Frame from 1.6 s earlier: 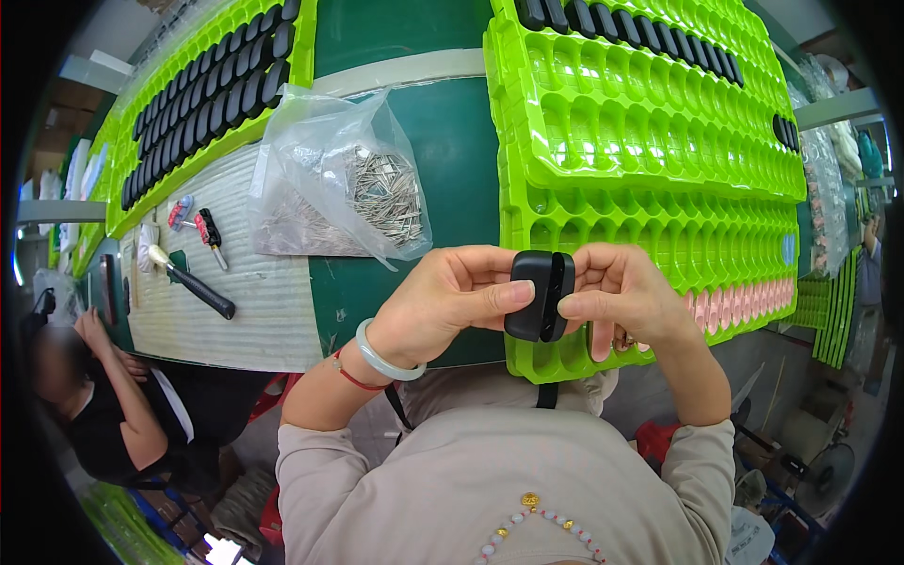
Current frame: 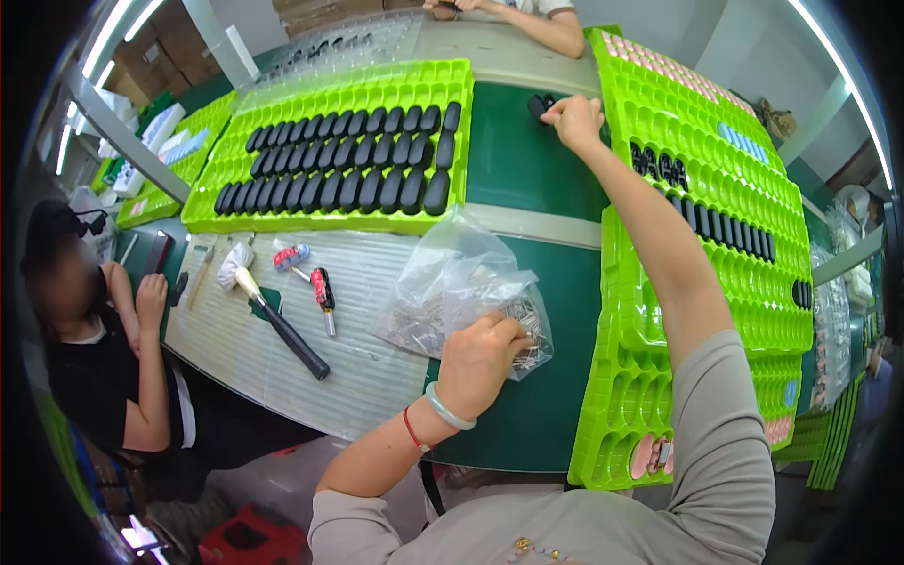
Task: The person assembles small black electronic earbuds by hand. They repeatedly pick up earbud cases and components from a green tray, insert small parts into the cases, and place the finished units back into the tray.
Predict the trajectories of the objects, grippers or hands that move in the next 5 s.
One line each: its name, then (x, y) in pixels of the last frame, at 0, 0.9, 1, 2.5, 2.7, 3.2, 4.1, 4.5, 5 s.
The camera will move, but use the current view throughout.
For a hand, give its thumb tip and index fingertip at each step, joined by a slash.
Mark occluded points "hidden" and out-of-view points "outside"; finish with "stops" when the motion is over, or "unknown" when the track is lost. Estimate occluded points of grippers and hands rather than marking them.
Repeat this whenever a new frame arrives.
black case insert with lid: (679, 174) (679, 174) (679, 174) (679, 174) (679, 174) (666, 168) (653, 404) (604, 398) (595, 404)
thin metal hinge pin: hidden (593, 339) (564, 320) hidden hidden hidden hidden hidden (618, 416)
left hand: (525, 341)/(518, 337) (577, 325)/(579, 321) (556, 310)/(556, 307) (742, 198)/(735, 179) (660, 156)/(663, 151) (664, 163)/(661, 159) (643, 397)/(654, 377) (611, 406)/(610, 361) (598, 409)/(597, 378)
right hand: (547, 118)/(551, 115) (610, 356)/(603, 351) (577, 336)/(572, 332) (755, 463)/(750, 464) (762, 450)/(757, 451) (754, 466)/(749, 468) (665, 432)/(669, 420) (646, 419)/(645, 414) (622, 423)/(626, 420)

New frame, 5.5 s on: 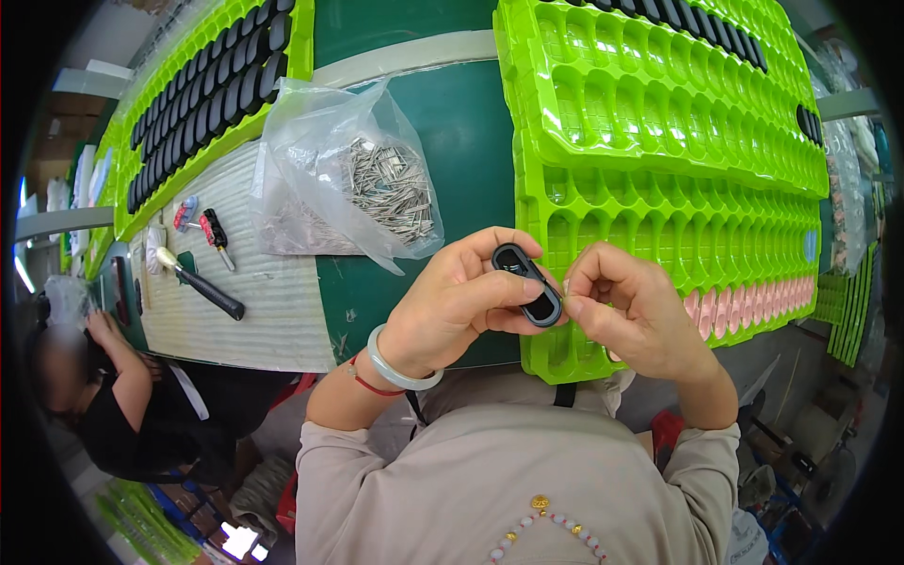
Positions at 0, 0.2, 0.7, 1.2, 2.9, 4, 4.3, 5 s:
black case insert with lid: (527, 285) (529, 292) (529, 291) (548, 290) (537, 296) (798, 282) (801, 299) (768, 286)
black case shell: (804, 121) (804, 121) (804, 121) (804, 121) (804, 121) (804, 121) (804, 121) (718, 240)
left hand: (531, 283)/(534, 253) (532, 290)/(544, 261) (537, 292)/(542, 256) (549, 289)/(556, 253) (546, 290)/(554, 276) (799, 276)/(795, 213) (800, 109)/(775, 84) (757, 254)/(743, 228)
right hand: (576, 306)/(577, 303) (575, 314)/(577, 311) (580, 311)/(579, 310) (585, 291)/(581, 278) (578, 290)/(579, 279) (784, 290)/(784, 266) (796, 309)/(797, 287) (762, 289)/(753, 260)

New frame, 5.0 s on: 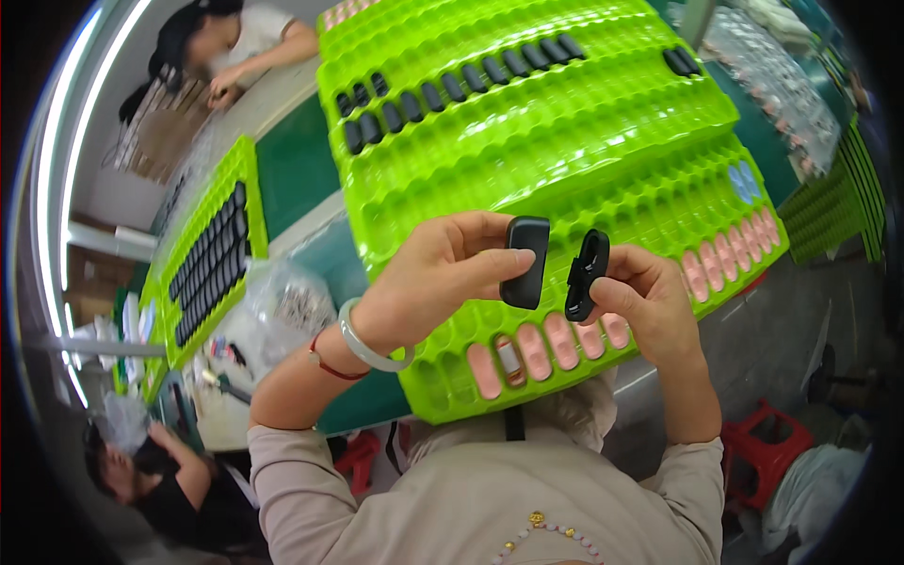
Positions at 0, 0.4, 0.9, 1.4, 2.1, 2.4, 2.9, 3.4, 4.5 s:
black case insert with lid: (586, 277) (437, 328) (426, 332) (441, 327) (439, 325) (431, 330) (430, 335) (427, 335) (302, 136)
black case shell: (524, 263) (405, 335) (399, 337) (414, 333) (398, 333) (403, 336) (407, 339) (403, 341) (295, 150)
left hand: (522, 260)/(531, 241) (391, 337)/(409, 308) (385, 338)/(408, 320) (395, 328)/(421, 320) (388, 322)/(414, 314) unknown
right hand: (594, 282)/(581, 259) (427, 341)/(434, 325) (415, 339)/(427, 326) (429, 333)/(439, 321) (421, 329)/(437, 321) (419, 336)/(429, 330) (418, 345)/(437, 335) (414, 342)/(430, 335) (306, 155)/(305, 146)

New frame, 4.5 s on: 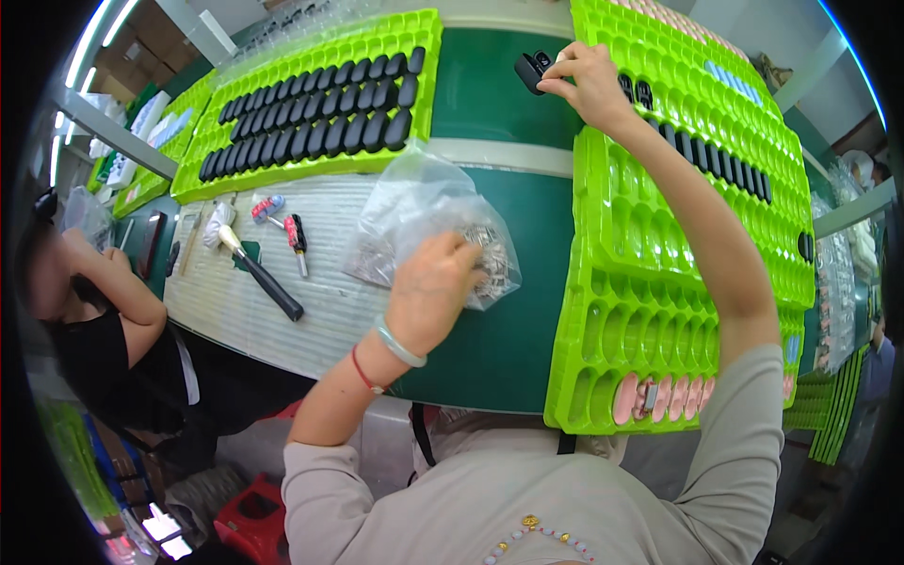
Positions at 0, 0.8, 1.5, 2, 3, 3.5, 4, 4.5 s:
black case insert with lid: (544, 66) (521, 61) stops
black case shell: (530, 73) (508, 62) stops
black case insert with lid: (644, 95) (644, 95) (644, 95) (644, 95) (644, 95) (644, 95) (644, 95) (634, 156)
black case shell: (804, 246) (804, 246) (804, 246) (804, 246) (796, 337) (589, 377) (624, 165) (593, 239)
thin metal hinge pin: hidden hidden (577, 327) hidden hidden (622, 401) hidden hidden
left hand: (479, 275)/(477, 253) (486, 268)/(481, 265) (558, 332)/(565, 290) (790, 272)/(774, 255) (802, 318)/(793, 324) (592, 398)/(598, 339) (660, 182)/(629, 191) (629, 84)/(618, 74)
right hand: (543, 88)/(547, 80) (517, 69)/(523, 63) (593, 338)/(595, 320) (727, 399)/(730, 398) (737, 427)/(734, 428) (629, 406)/(627, 407) (656, 386)/(653, 390) (678, 389)/(673, 391)

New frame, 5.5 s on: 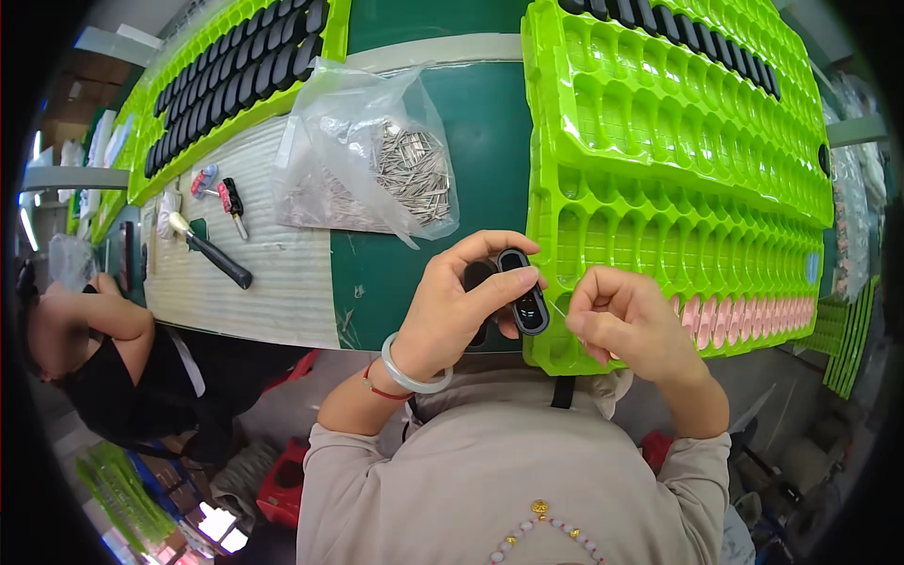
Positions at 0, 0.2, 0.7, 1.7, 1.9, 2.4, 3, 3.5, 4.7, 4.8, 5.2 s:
black case insert with lid: (524, 292) (523, 290) (544, 292) (534, 281) (544, 296) (557, 309) (564, 316) (566, 303) (602, 276) (593, 279) (583, 277)
black case shell: (480, 299) (478, 298) (498, 291) (485, 291) (496, 304) (512, 313) (526, 320) (520, 302) (556, 276) stops
thin metal hinge pin: (561, 312) (552, 306) (571, 310) (575, 293) (570, 294) hidden hidden hidden hidden hidden hidden
left hand: (529, 272)/(532, 254) (526, 268)/(528, 248) (551, 296)/(548, 240) (554, 286)/(543, 232) (555, 295)/(548, 240) (558, 311)/(562, 262) (565, 314)/(569, 272) (566, 298)/(564, 260) (564, 295)/(574, 257) (565, 298)/(574, 259) (575, 309)/(576, 267)
right hand: (569, 318)/(574, 322) (561, 313)/(567, 316) (584, 321)/(594, 317) (591, 299)/(596, 300) (588, 301)/(595, 291) (599, 321)/(585, 302) (611, 321)/(588, 310) (596, 333)/(598, 290) (620, 273)/(598, 251) (608, 273)/(591, 249) (591, 284)/(584, 257)

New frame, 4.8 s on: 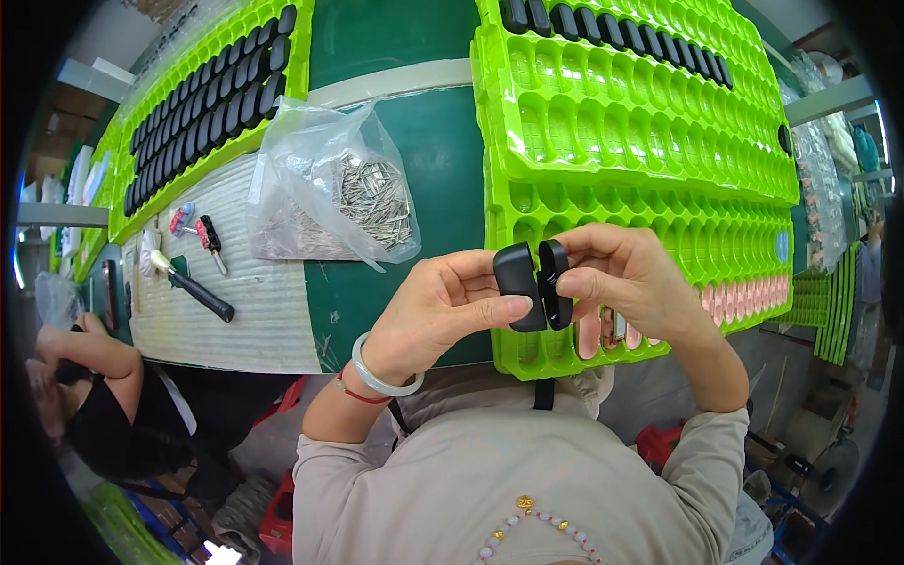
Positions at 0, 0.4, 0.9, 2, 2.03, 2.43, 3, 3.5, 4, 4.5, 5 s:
black case insert with lid: (555, 285) (544, 285) (553, 287) (555, 286) (556, 286) (553, 290) (538, 291) (523, 290) (550, 293) stops
right hand: (565, 278)/(550, 258) (551, 290)/(544, 266) (551, 277)/(549, 267) (555, 270)/(551, 268) (557, 269)/(552, 269) (557, 276)/(551, 269) (540, 288)/(542, 270) (533, 285)/(532, 274) (554, 284)/(545, 278) stops

